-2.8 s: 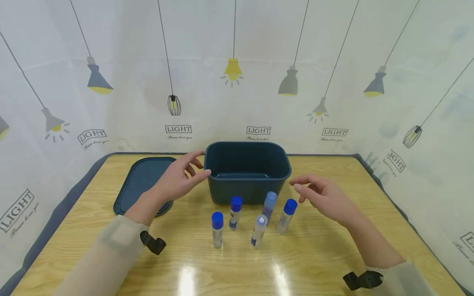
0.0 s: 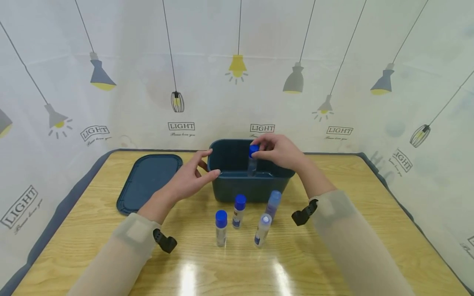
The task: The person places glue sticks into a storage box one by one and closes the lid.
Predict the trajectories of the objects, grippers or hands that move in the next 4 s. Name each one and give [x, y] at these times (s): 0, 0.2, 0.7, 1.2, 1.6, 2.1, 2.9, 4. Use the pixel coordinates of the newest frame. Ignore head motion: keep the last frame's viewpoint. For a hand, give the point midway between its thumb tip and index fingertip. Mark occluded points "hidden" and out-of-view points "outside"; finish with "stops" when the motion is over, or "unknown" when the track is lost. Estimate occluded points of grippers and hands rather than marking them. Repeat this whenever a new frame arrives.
clear glue stick with dark blue cap: [253, 160] [248, 160] [241, 162] [240, 164] [236, 163] stops
right hand: [252, 150] [248, 152] [242, 154] [241, 156] [239, 154] [240, 151] [260, 139] [274, 194]

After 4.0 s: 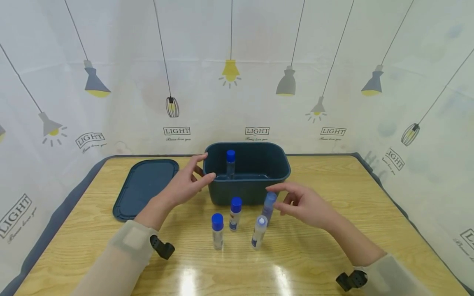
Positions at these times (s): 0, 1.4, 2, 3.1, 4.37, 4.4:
translucent light blue glue stick: [268, 207] [276, 195] [276, 165] [247, 157] [245, 163] [245, 162]
right hand: [270, 196] [279, 185] [277, 153] [249, 146] [246, 153] [246, 153]

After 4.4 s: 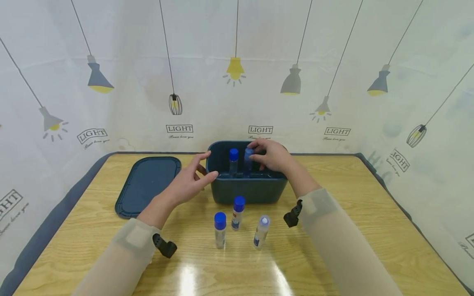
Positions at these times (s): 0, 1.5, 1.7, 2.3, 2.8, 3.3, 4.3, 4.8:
clear glue stick with pale translucent cap: [261, 232] [261, 232] [261, 232] [261, 232] [261, 233] [264, 231] [275, 153] [266, 158]
right hand: [249, 153] [266, 171] [268, 184] [262, 216] [261, 220] [264, 215] [277, 138] [264, 144]

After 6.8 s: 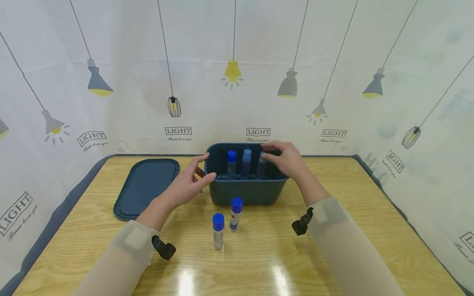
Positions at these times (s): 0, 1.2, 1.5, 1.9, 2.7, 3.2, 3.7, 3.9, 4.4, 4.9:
blue-capped glue stick with printed label: [236, 214] [236, 214] [236, 214] [235, 215] [241, 206] [256, 165] [254, 156] [248, 161] [236, 165] [234, 171]
right hand: [262, 150] [249, 190] [241, 198] [236, 203] [242, 192] [260, 151] [255, 142] [248, 148] [235, 155] [233, 166]

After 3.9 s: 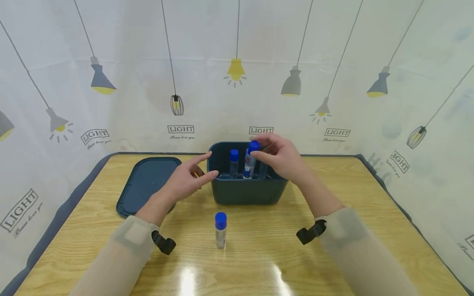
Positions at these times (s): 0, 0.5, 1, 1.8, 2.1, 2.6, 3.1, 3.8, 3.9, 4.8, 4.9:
blue-capped glue stick with printed label: [251, 160] [238, 164] [236, 170] stops
clear glue stick with dark blue cap: [221, 230] [221, 230] [221, 230] [221, 230] [221, 230] [221, 230] [221, 230] [221, 230] [221, 230] [240, 199] [245, 189]
right hand: [251, 147] [238, 153] [236, 165] [235, 165] [235, 161] [238, 155] [225, 198] [220, 218] [220, 218] [240, 187] [246, 178]

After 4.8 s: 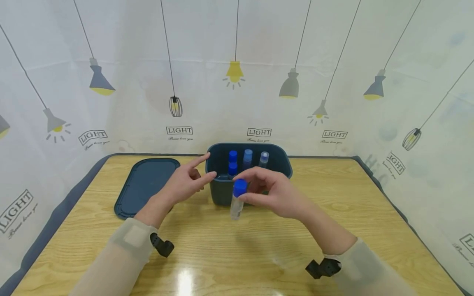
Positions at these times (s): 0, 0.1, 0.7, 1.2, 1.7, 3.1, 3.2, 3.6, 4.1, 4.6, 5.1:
clear glue stick with dark blue cap: [238, 200] [243, 190] [264, 153] [255, 163] [251, 169] stops
left hand: [215, 163] [216, 163] [215, 163] [215, 163] [216, 163] [215, 163] [215, 163] [215, 163] [215, 163] [214, 162] [170, 172]
right hand: [239, 188] [244, 178] [265, 142] [254, 153] [249, 163] [248, 166] [248, 165] [263, 148] [285, 165] stops

